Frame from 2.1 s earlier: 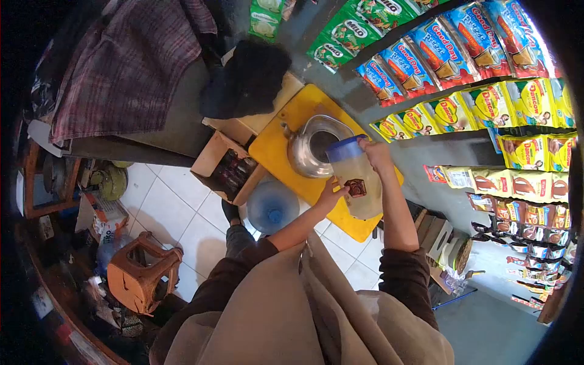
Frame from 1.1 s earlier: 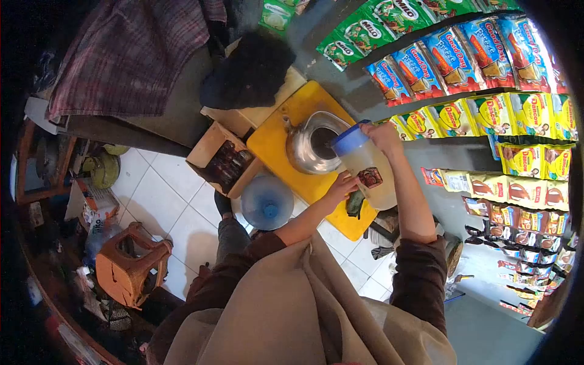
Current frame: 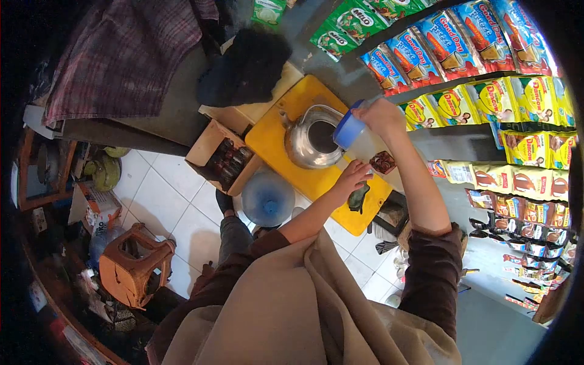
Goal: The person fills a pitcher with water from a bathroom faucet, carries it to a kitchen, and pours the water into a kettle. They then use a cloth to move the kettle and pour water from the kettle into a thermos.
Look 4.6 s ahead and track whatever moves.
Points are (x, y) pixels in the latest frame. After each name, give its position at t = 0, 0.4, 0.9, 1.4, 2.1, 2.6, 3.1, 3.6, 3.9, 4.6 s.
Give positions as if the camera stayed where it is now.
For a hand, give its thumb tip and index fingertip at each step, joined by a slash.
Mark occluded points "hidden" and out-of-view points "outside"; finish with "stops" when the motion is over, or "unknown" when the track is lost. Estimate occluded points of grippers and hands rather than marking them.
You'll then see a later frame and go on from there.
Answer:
translucent plastic pitcher: (379, 153) (376, 150) (376, 150) (371, 169) (318, 181) (361, 197) (365, 182) (347, 220) hidden hidden
round blue pitcher lid: (350, 125) (347, 123) (346, 125) (361, 135) (320, 167) (365, 189) (370, 178) (358, 212) hidden hidden
left hand: (367, 165)/(365, 161) (368, 161)/(367, 156) (367, 161)/(365, 156) (360, 172)/(355, 164) (286, 172)/(281, 157) (353, 195)/(344, 178) (352, 186)/(345, 171) (142, 203)/(151, 186) (59, 250)/(60, 237) (42, 272)/(44, 273)

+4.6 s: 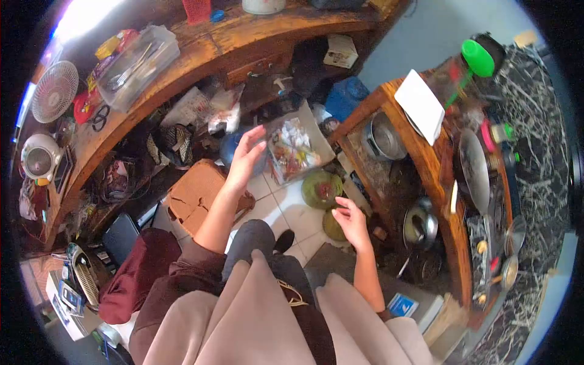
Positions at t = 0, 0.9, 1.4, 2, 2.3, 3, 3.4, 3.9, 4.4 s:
white floral thermos with hinged lid: (264, 5) outside outside outside outside outside outside outside outside
left hand: (264, 142)/(262, 127) outside outside outside outside outside outside outside (255, 8)/outside
right hand: (333, 211)/(337, 198) outside outside outside outside unknown

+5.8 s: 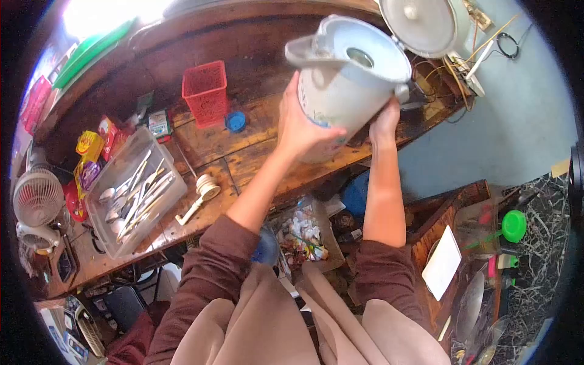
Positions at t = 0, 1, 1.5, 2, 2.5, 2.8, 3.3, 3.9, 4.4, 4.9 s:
white floral thermos with hinged lid: (347, 91) outside outside outside outside outside outside stops
left hand: (343, 131)/(294, 75) outside outside outside outside outside outside outside stops
right hand: (392, 88)/(379, 78) outside unknown

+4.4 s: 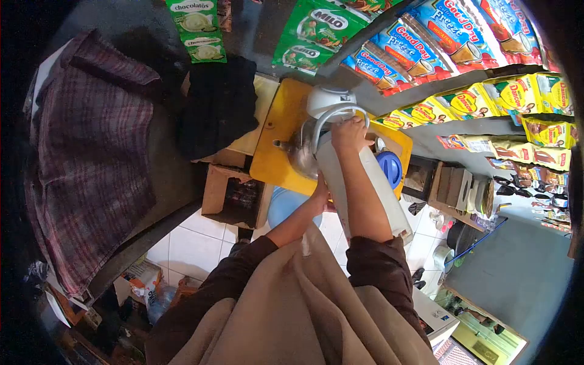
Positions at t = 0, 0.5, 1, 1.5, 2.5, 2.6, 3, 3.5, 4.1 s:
white floral thermos with hinged lid: (363, 182) (365, 177) (362, 177) (366, 177) (367, 194) (358, 201) (351, 240) outside outside
left hand: (319, 169)/(340, 184) (318, 168)/(347, 182) (319, 167)/(348, 179) (323, 164)/(352, 177) (328, 170)/(347, 188) (327, 171)/(343, 190) (328, 190)/(325, 191) (319, 290)/(303, 262) outside
right hand: (338, 124)/(357, 119) (340, 117)/(352, 112) (337, 116)/(353, 109) (342, 113)/(356, 104) (357, 122)/(381, 124) (364, 131)/(387, 136) (379, 177)/(405, 173) (394, 291)/(408, 268) outside

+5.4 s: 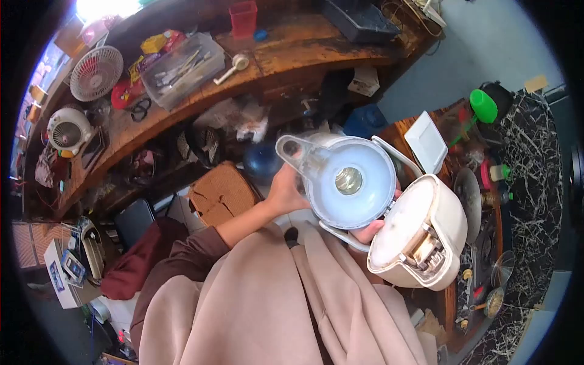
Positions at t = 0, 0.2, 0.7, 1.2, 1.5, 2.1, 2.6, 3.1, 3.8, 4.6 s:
white floral thermos with hinged lid: (339, 178) (328, 152) (334, 78) (314, 15) (304, 9) (302, 7) (301, 12) stops
left hand: (320, 199)/(306, 150) (309, 172)/(295, 124) (316, 93)/(296, 53) (310, 21)/outside (307, 12)/outside (297, 34)/(274, 15) (346, 203)/(359, 182) (295, 364)/outside outside outside
right hand: (380, 220)/(408, 212) (368, 184)/(389, 171) (371, 67)/(379, 49) outside outside (337, 9)/(337, 10) (342, 227)/(348, 223) (271, 358)/(272, 358) outside outside

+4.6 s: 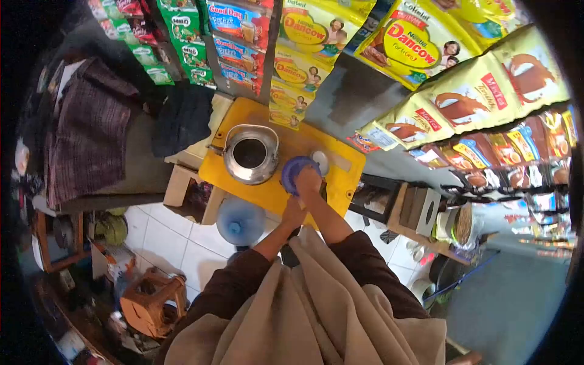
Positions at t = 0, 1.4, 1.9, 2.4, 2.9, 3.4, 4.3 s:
translucent plastic pitcher: (296, 186) (211, 295) (216, 298) (215, 307) (213, 305) (214, 300) (214, 296)
round blue pitcher lid: (299, 174) (294, 183) (291, 187) stops
left hand: (307, 208)/(299, 195) (229, 306)/(228, 300) (231, 310)/(231, 305) (233, 316)/(231, 311) (231, 315)/(229, 310) (230, 310)/(228, 306) (232, 306)/(230, 301)
right hand: (298, 176)/(309, 168) (307, 191)/(299, 193) (236, 235)/(227, 227) (235, 229)/(230, 228) (234, 231)/(228, 227) (238, 235)/(227, 222) (232, 235)/(230, 222)

